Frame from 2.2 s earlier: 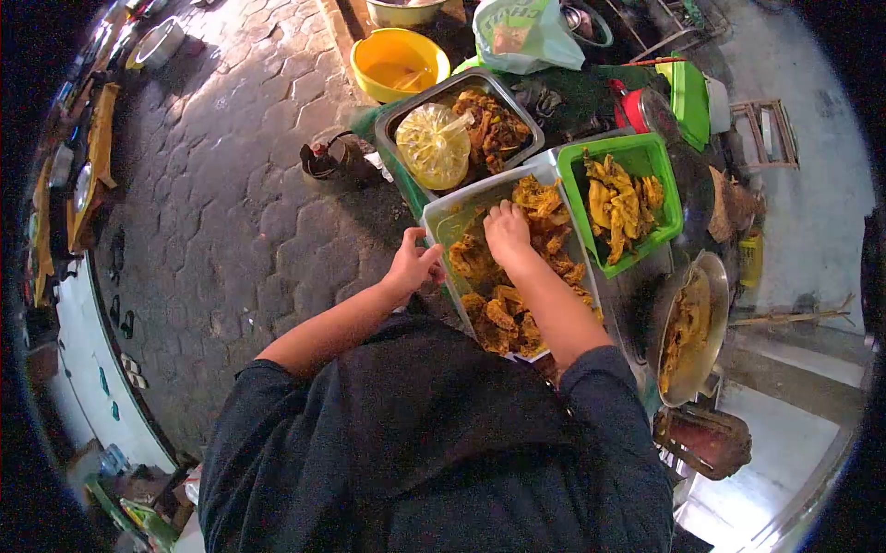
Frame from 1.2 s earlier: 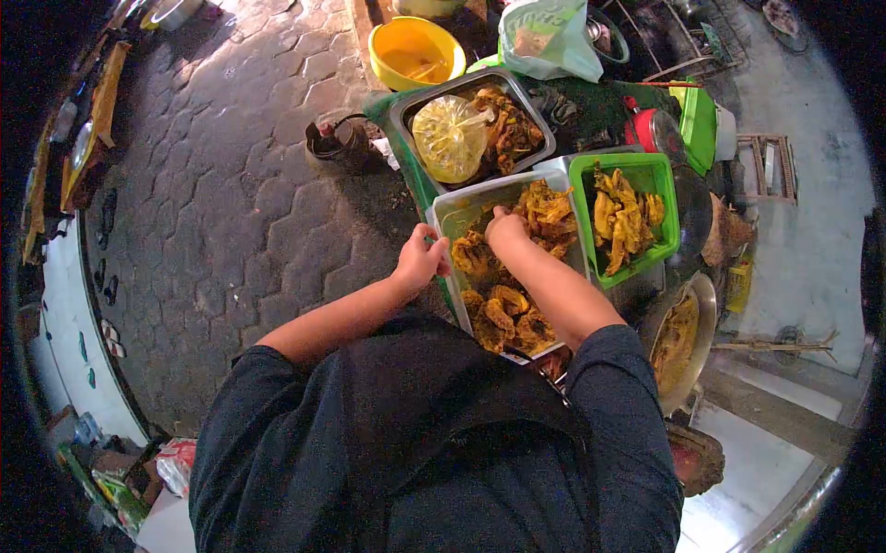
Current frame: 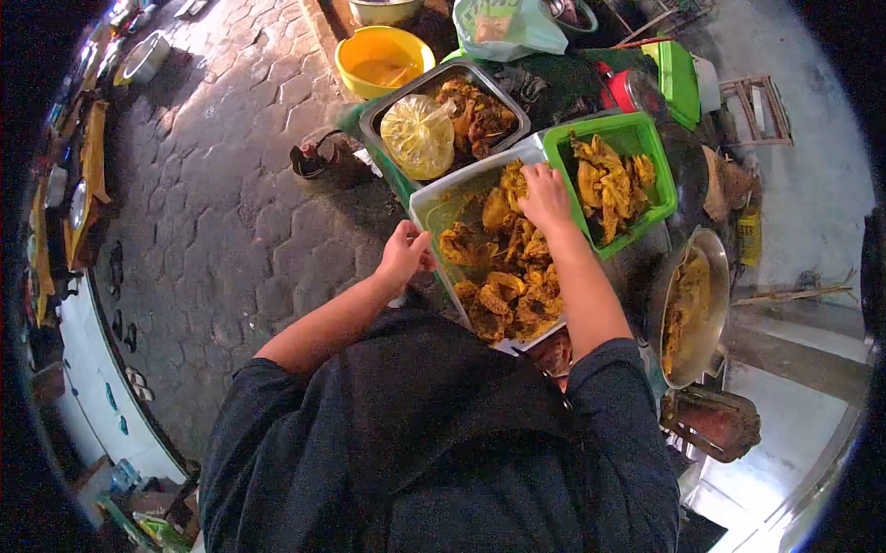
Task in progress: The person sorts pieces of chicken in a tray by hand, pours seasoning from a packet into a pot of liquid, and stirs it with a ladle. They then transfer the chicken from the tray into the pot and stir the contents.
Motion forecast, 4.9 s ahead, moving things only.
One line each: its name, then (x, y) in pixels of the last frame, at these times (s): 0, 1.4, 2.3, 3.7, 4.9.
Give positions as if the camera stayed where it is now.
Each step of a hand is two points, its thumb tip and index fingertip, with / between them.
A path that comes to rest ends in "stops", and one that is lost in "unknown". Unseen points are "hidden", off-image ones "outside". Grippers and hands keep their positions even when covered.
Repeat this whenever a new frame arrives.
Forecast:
small yellow chicken piece: (530, 191) (528, 195) (532, 234) hidden hidden
right hand: (525, 199)/(528, 169) (532, 204)/(541, 188) (524, 256)/(521, 240) (534, 232)/(544, 218) (514, 202)/(538, 189)

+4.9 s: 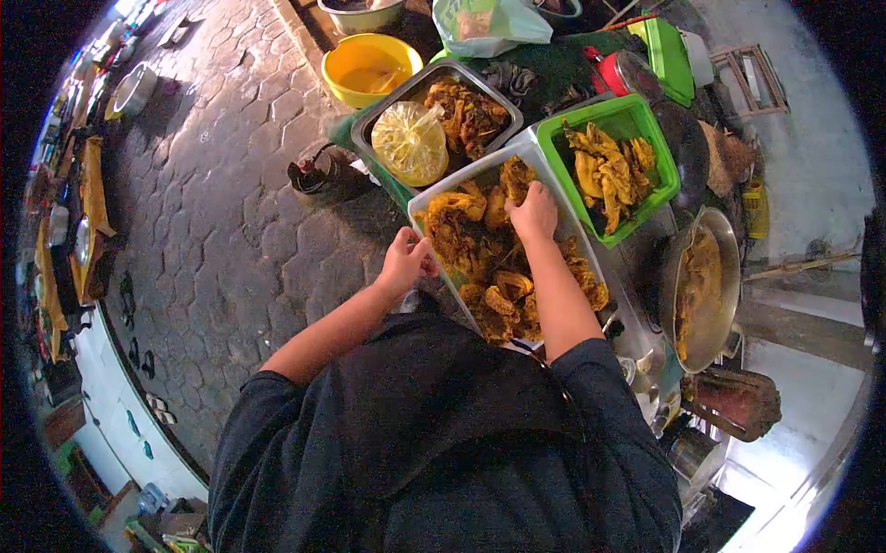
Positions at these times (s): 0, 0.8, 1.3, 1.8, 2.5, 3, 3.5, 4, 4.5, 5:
white plastic tray: (504, 242) (508, 242) (507, 242) (504, 244) (518, 254) (515, 247) (509, 244) (509, 241) (507, 246) (515, 251)
long yellow chicken piece: (516, 180) (518, 179) (517, 187) (539, 169) (722, 292) hidden hidden hidden hidden hidden
large yellow chicken piece: (496, 209) (496, 209) (496, 209) (496, 209) (496, 209) (496, 209) (509, 201) (518, 200) (599, 201) (712, 290)
right hand: (513, 200)/(535, 184) (514, 200)/(531, 181) (515, 207)/(532, 190) (547, 190)/(557, 178) (720, 301)/(731, 299) (635, 245)/(647, 229) (530, 207)/(534, 211) (529, 213)/(548, 212) (614, 222)/(618, 210) (722, 294)/(733, 292)

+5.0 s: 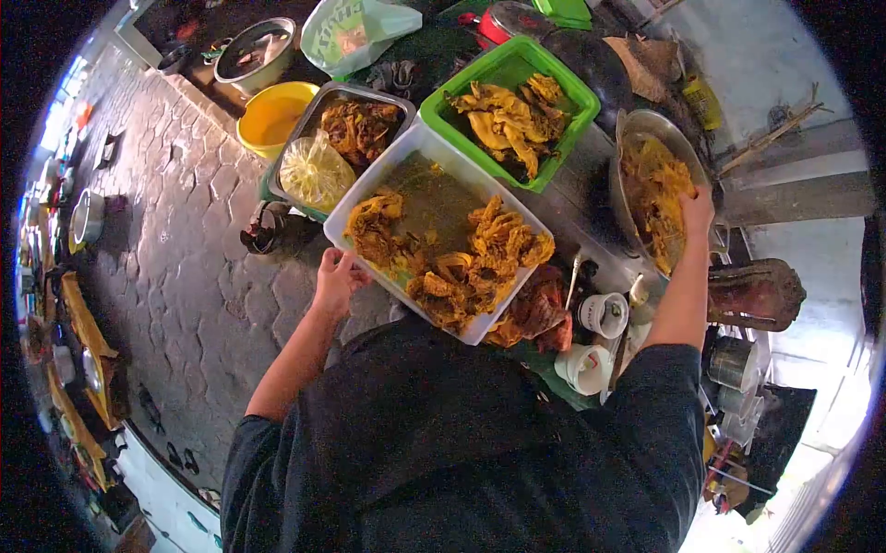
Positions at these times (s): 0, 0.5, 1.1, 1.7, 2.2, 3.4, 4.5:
right hand: (682, 191)/(695, 184) (513, 234)/(518, 204) (537, 245)/(551, 226) (508, 242)/(529, 222) (489, 259)/(506, 228) (511, 212)/(522, 200) (500, 243)/(513, 222)

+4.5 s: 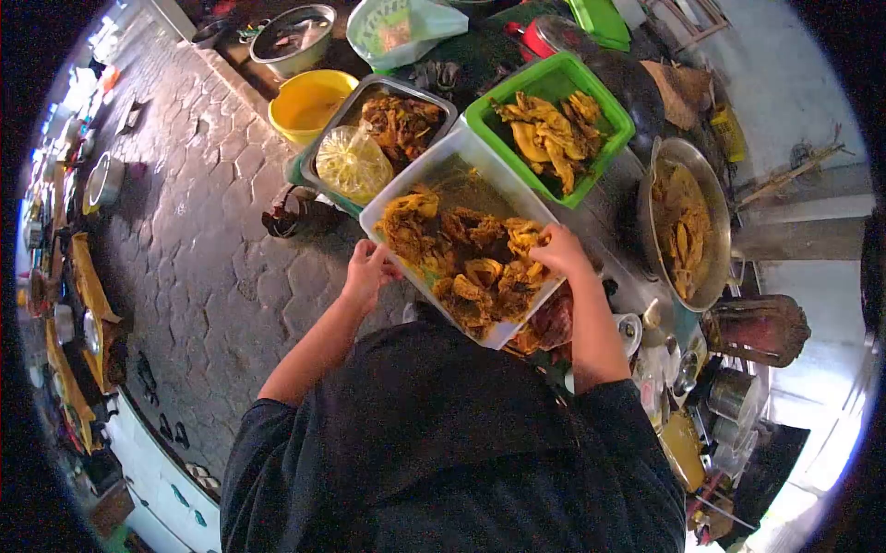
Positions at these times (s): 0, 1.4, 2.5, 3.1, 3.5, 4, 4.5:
browned chicken piece: (526, 242) (523, 235) (490, 230) (490, 230) (490, 230) (490, 230) hidden
ragged seasoned chicken piece: hidden hidden hidden hidden (519, 276) (515, 270) (514, 245)
right hand: (532, 254)/(546, 235) (542, 246)/(548, 223) (512, 284)/(516, 262) (496, 281)/(496, 262) (519, 267)/(534, 246) (504, 280)/(518, 245) (522, 260)/(525, 238)

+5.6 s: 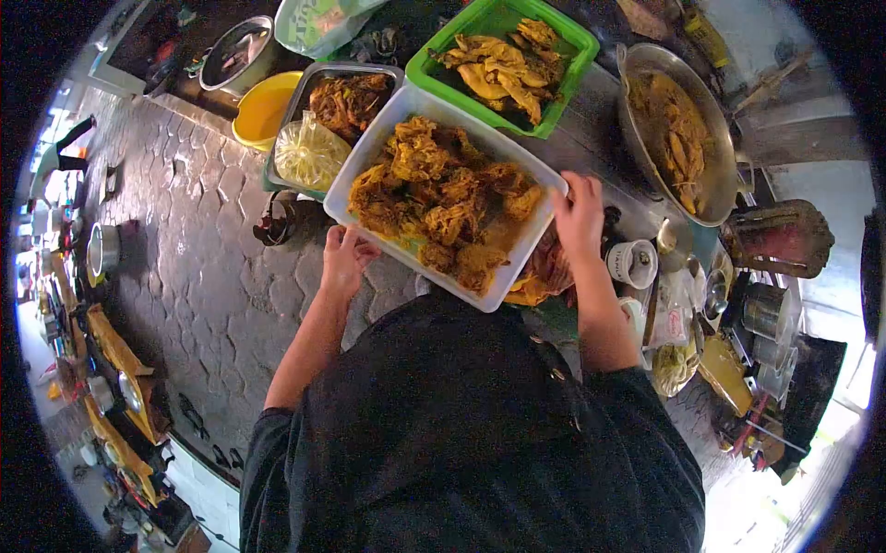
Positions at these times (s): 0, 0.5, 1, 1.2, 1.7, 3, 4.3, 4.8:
white plastic tray: (443, 198) (445, 198) (442, 199) (440, 199) (445, 196) (517, 210) (491, 204) (485, 204)
metal ladle: (664, 249) (664, 249) (664, 249) (664, 249) (664, 249) (681, 259) (729, 206) (712, 168)
seasoned chicken chunk: (478, 264) (476, 270) (475, 264) (494, 205) hidden hidden hidden hidden
left hand: (352, 224)/(354, 228) (351, 224)/(354, 227) (351, 224)/(354, 227) (351, 224)/(354, 228) (350, 227)/(354, 231) (540, 245)/(536, 216) stops
right hand: (555, 195)/(567, 178) (499, 275)/(493, 244) (487, 263)/(468, 247) (504, 219)/(484, 188) (571, 231)/(588, 219) (650, 294)/(662, 282) (728, 260)/(729, 242) (716, 237)/(718, 217)

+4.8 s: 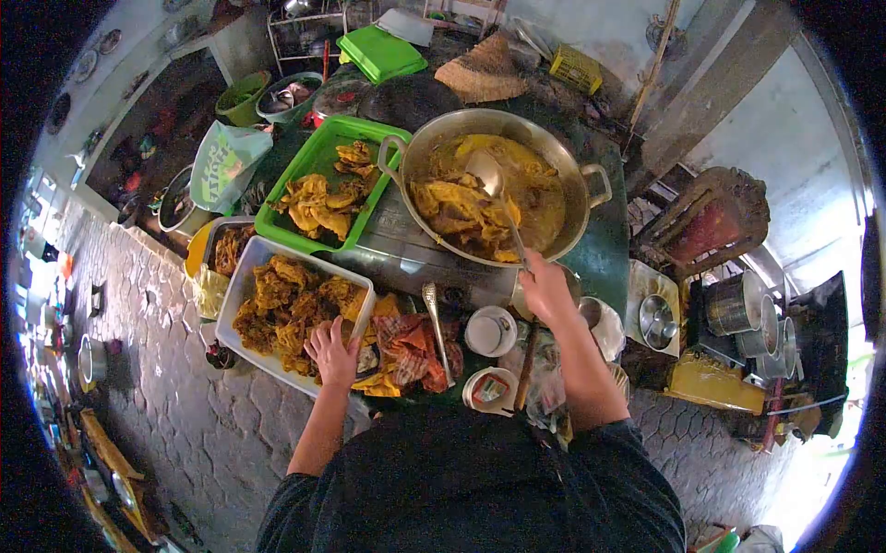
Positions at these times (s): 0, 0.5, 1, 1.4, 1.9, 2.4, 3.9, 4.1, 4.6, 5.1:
metal ladle: (501, 205) (489, 250) (489, 237) (504, 222) (498, 199) (492, 218) (563, 192) (511, 179) (542, 178) (541, 178)
right hand: (528, 273)/(527, 251) (544, 314)/(542, 288) (523, 286)/(519, 266) (558, 295)/(551, 266) (526, 257)/(529, 235) (538, 290)/(537, 263) (601, 239)/(598, 220) (559, 234)/(554, 209) (576, 226)/(571, 206) (588, 243)/(581, 218)

